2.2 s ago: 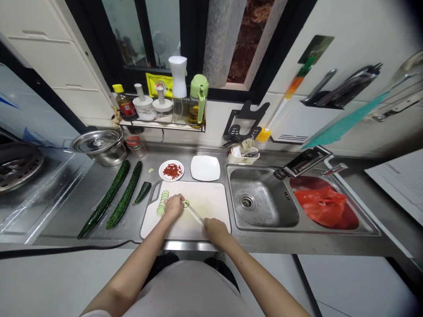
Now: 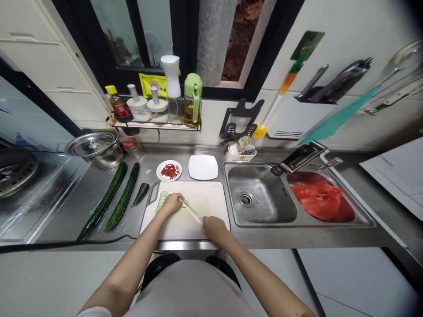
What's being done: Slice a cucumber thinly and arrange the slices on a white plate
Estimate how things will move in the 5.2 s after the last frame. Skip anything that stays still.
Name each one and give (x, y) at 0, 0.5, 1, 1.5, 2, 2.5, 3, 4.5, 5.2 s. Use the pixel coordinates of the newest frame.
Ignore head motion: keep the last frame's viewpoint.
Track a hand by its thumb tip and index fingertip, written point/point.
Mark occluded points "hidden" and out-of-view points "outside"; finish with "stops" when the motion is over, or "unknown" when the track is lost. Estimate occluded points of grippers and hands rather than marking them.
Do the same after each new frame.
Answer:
kitchen knife with black handle: (198, 217) (197, 216) (201, 222) (203, 224) (199, 221) (203, 216) (221, 210) (219, 204) (219, 204)
square white plate: (203, 167) (203, 167) (203, 167) (203, 167) (203, 167) (203, 167) (203, 167) (204, 167) (199, 182)
thin cucumber slice: (184, 203) (184, 203) (185, 204) (179, 210) (160, 216) stops
left hand: (179, 204)/(183, 200) (180, 204)/(183, 200) (182, 203)/(182, 201) (177, 208)/(176, 208) (157, 215)/(156, 215) (156, 215)/(155, 215) (167, 208)/(168, 207) (192, 178)/(193, 176) (186, 196)/(184, 192)
right hand: (207, 224)/(205, 224) (207, 223)/(204, 223) (212, 228)/(211, 229) (212, 228)/(213, 231) (211, 227)/(212, 231) (212, 222)/(213, 221) (221, 210)/(223, 211) (219, 176)/(218, 174) (215, 193)/(214, 189)

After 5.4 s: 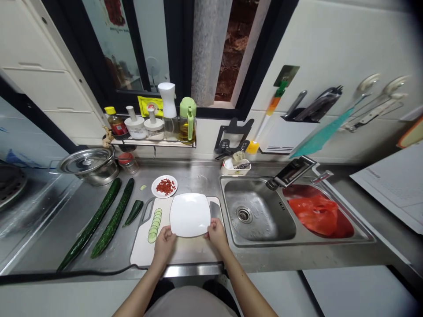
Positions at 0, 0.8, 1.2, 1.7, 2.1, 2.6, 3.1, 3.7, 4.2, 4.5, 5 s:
square white plate: (190, 215) (186, 224) stops
thin cucumber slice: (152, 239) (152, 239) (152, 239) (152, 239) (152, 239) (152, 239) (152, 239) (151, 235) (176, 224) (181, 222) (181, 219)
left hand: (176, 232)/(174, 227) (172, 242)/(169, 237) (171, 243)/(168, 237) (170, 242)/(168, 237) (171, 242)/(167, 237) (152, 242)/(149, 239) (149, 240)/(147, 238) (152, 234)/(150, 235) (174, 223)/(170, 223) (180, 221)/(176, 219) (180, 212)/(179, 213)
right hand: (207, 226)/(207, 221) (203, 238)/(204, 232) (204, 239)/(204, 232) (204, 238)/(203, 232) (205, 237)/(203, 230) (206, 230)/(204, 226) (203, 230)/(201, 228) (202, 231)/(200, 228) (187, 221)/(184, 214) (183, 219)/(181, 219) (186, 215)/(184, 216)

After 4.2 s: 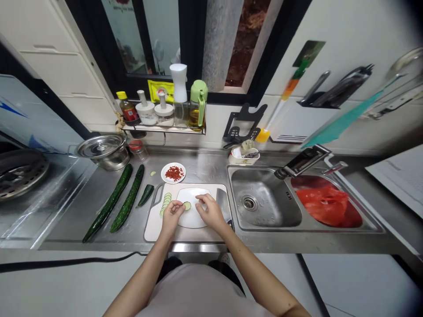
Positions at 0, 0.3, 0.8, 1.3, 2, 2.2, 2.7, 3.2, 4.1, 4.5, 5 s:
thin cucumber slice: (187, 206) (192, 204) (192, 202) (191, 200) (193, 201) (194, 201) (194, 198) stops
left hand: (185, 205)/(181, 205) (191, 203)/(187, 202) (191, 195)/(190, 196) (193, 196)/(186, 192) (193, 197)/(188, 190) (193, 197)/(189, 191) (192, 195)/(190, 191) stops

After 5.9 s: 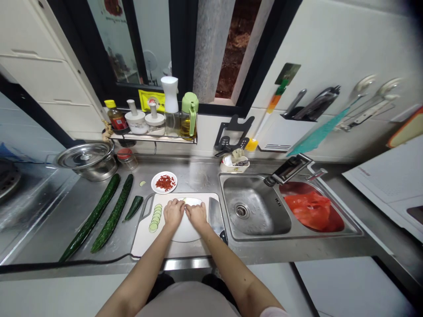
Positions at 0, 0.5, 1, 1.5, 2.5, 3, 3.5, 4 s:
thin cucumber slice: (153, 229) (153, 229) (153, 229) (153, 229) (164, 219) (180, 215) (183, 211) (183, 211)
left hand: (184, 204)/(184, 203) (183, 203)/(183, 200) (161, 214)/(161, 210) (152, 230)/(146, 230) (162, 217)/(160, 219) (178, 211)/(176, 211) (181, 203)/(184, 215) (185, 209)/(180, 213)
right hand: (186, 207)/(187, 208) (189, 206)/(188, 202) (193, 213)/(190, 213) (196, 217)/(193, 214) (191, 216)/(188, 213) (182, 210)/(181, 212) (186, 208)/(186, 210) (185, 211)/(186, 211)

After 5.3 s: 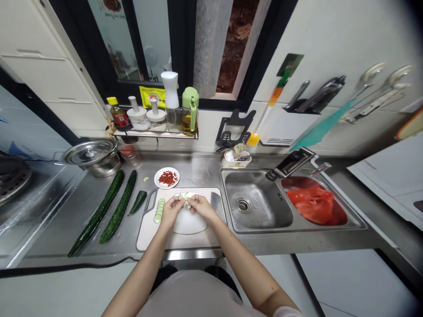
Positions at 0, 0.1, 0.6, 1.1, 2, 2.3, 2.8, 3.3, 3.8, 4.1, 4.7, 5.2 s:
left hand: (186, 199)/(184, 200) (186, 199)/(183, 199) (187, 198)/(182, 193) (186, 195)/(181, 188) (184, 200)/(184, 198) stops
right hand: (185, 198)/(190, 201) (186, 197)/(189, 201) (190, 198)/(190, 199) (191, 195)/(189, 197) (193, 196)/(191, 197) (192, 194)/(191, 196) (193, 195)/(191, 195) (197, 193)/(197, 193) (195, 196)/(197, 194) (194, 198)/(196, 196) (192, 200)/(194, 199) (193, 201)/(194, 202)

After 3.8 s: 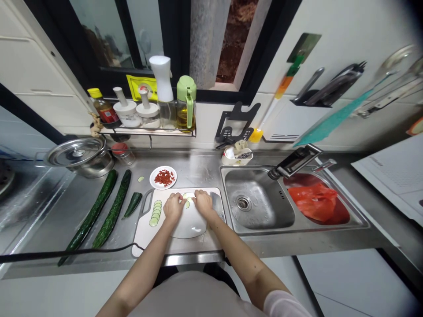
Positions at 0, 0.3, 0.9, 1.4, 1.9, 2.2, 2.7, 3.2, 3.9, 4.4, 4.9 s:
thin cucumber slice: (153, 223) (153, 223) (153, 223) (153, 223) (153, 222) (153, 222) (152, 222) (157, 220) (184, 215) (184, 211) (187, 210)
left hand: (185, 198)/(182, 201) (185, 198)/(182, 200) (185, 198)/(183, 201) (185, 198)/(183, 201) (167, 207)/(167, 205) (153, 221)/(152, 218) (151, 224)/(147, 222) (156, 218)/(154, 218) (184, 212)/(182, 209) (181, 207)/(178, 205) (186, 203)/(187, 210)
right hand: (193, 197)/(195, 195) (192, 199)/(194, 197) (190, 202)/(192, 200) (191, 203)/(192, 203) (194, 212)/(194, 213) (199, 214)/(199, 217) (198, 214)/(197, 217) (199, 216)/(199, 219) (186, 210)/(184, 209) (188, 207)/(188, 209) (190, 210)/(187, 210)

